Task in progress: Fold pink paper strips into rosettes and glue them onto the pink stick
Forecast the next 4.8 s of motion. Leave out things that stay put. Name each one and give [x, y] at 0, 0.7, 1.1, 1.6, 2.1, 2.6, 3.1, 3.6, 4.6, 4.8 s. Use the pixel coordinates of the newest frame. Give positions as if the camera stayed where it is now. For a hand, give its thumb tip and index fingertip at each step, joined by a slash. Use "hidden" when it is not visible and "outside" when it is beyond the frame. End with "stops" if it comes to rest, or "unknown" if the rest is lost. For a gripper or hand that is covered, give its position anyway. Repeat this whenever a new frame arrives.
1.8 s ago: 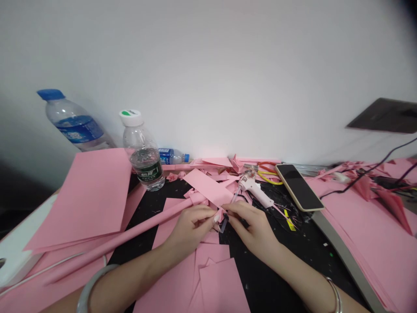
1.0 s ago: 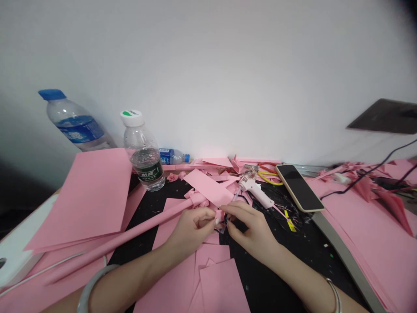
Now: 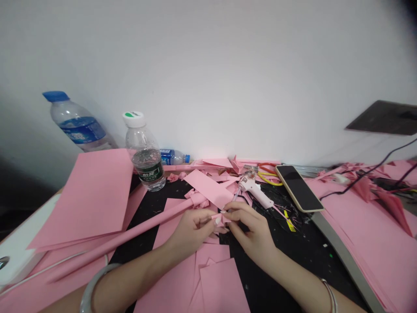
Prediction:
small folded pink paper piece: [221, 219] [217, 215] [218, 216] [223, 230] [224, 225] [223, 219] [221, 212] [221, 213] [218, 217] [218, 218]
left hand: [223, 220]/[226, 224] [221, 213]/[224, 213] [223, 215]/[225, 217] [228, 231]/[227, 237] [225, 224]/[224, 230] [218, 219]/[218, 218] [214, 213]/[220, 206] [213, 217]/[222, 206] [210, 219]/[217, 217] [211, 218]/[217, 218]
right hand: [230, 218]/[224, 222] [233, 229]/[215, 212] [237, 220]/[222, 209] [228, 221]/[234, 237] [231, 217]/[240, 231] [232, 214]/[236, 225] [229, 219]/[224, 224] [228, 221]/[223, 224] [224, 228]/[224, 233] [224, 227]/[223, 232]

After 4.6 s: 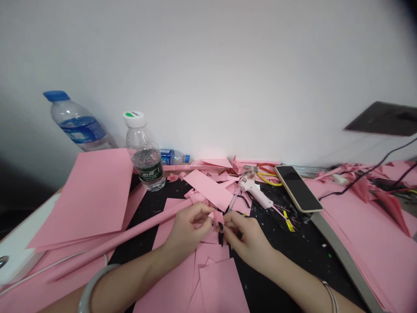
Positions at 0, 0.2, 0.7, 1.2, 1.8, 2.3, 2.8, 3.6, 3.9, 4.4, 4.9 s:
left hand: [210, 219]/[217, 217] [211, 218]/[217, 218] [215, 210]/[214, 225] [221, 216]/[214, 234] [221, 220]/[213, 236] [220, 223]/[209, 238] [224, 225]/[218, 238] [219, 215]/[218, 241] [227, 228]/[220, 244] [222, 220]/[215, 243] [221, 218]/[215, 242]
right hand: [224, 228]/[224, 233] [224, 227]/[223, 232] [224, 218]/[225, 228] [224, 217]/[227, 224] [225, 216]/[228, 224] [224, 217]/[227, 225] [226, 216]/[228, 225] [225, 217]/[227, 226] stops

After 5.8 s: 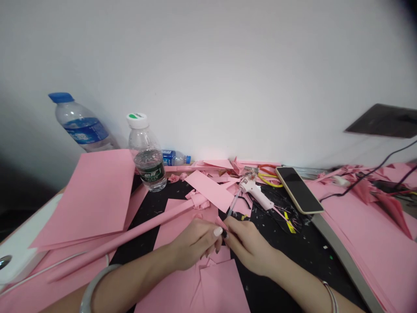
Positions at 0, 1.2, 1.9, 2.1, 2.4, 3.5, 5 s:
small folded pink paper piece: [223, 235] [223, 216] [223, 222] [223, 223] [219, 222] [216, 218] [222, 220]
left hand: [220, 226]/[217, 254] [215, 218]/[220, 231] [222, 224]/[227, 234] [223, 223]/[227, 232] [223, 218]/[225, 228] [221, 215]/[223, 218] [220, 218]/[227, 216]
right hand: [225, 233]/[227, 242] [233, 223]/[221, 209] [233, 218]/[224, 218] [234, 219]/[226, 220] [233, 223]/[223, 221] [232, 228]/[216, 214] [229, 216]/[232, 227]

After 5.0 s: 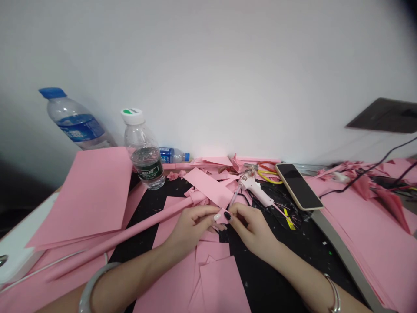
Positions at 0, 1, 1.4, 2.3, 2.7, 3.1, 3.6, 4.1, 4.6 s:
left hand: [219, 216]/[226, 213] [215, 216]/[222, 206] [216, 218]/[223, 207] [217, 219]/[223, 206] [215, 218]/[223, 205] [211, 218]/[222, 206] [210, 216]/[222, 213] [214, 204]/[216, 221] [217, 211]/[215, 229]
right hand: [229, 214]/[231, 224] [226, 220]/[230, 233] [226, 220]/[229, 234] [227, 222]/[231, 235] [227, 222]/[230, 235] [226, 223]/[230, 235] [226, 224]/[229, 236] [226, 217]/[225, 226] [224, 216]/[226, 224]

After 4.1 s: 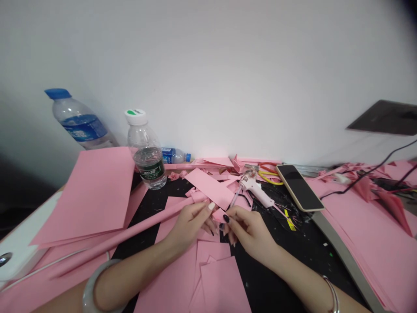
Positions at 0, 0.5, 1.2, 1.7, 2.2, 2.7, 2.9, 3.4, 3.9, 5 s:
left hand: [215, 205]/[217, 221] [218, 212]/[216, 229] [221, 216]/[219, 228] [222, 218]/[216, 230] [222, 219]/[214, 231] [225, 222]/[212, 233] [225, 222]/[216, 236] [221, 215]/[220, 232] [223, 217]/[226, 226] [224, 217]/[226, 225]
right hand: [226, 218]/[226, 226] [224, 216]/[227, 224] [224, 214]/[229, 221] [224, 214]/[228, 222] [224, 215]/[229, 221] [225, 214]/[228, 222] [224, 216]/[228, 222] [224, 216]/[224, 220] [226, 221]/[222, 213] [228, 216]/[231, 224]

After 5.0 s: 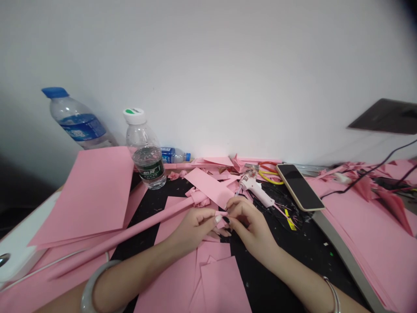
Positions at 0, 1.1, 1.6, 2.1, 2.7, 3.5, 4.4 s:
small folded pink paper piece: [221, 219] [222, 223] [221, 223] [222, 227] [226, 227] [222, 215] [222, 215]
left hand: [224, 218]/[227, 225] [228, 225]/[227, 235] [226, 221]/[226, 232] [229, 228]/[226, 238] [227, 226]/[226, 240] [223, 214]/[227, 216] [224, 215]/[225, 218]
right hand: [228, 217]/[231, 224] [227, 216]/[233, 222] [227, 216]/[232, 227] [228, 218]/[236, 232] [232, 214]/[235, 226] [228, 218]/[231, 222] [231, 215]/[235, 223]

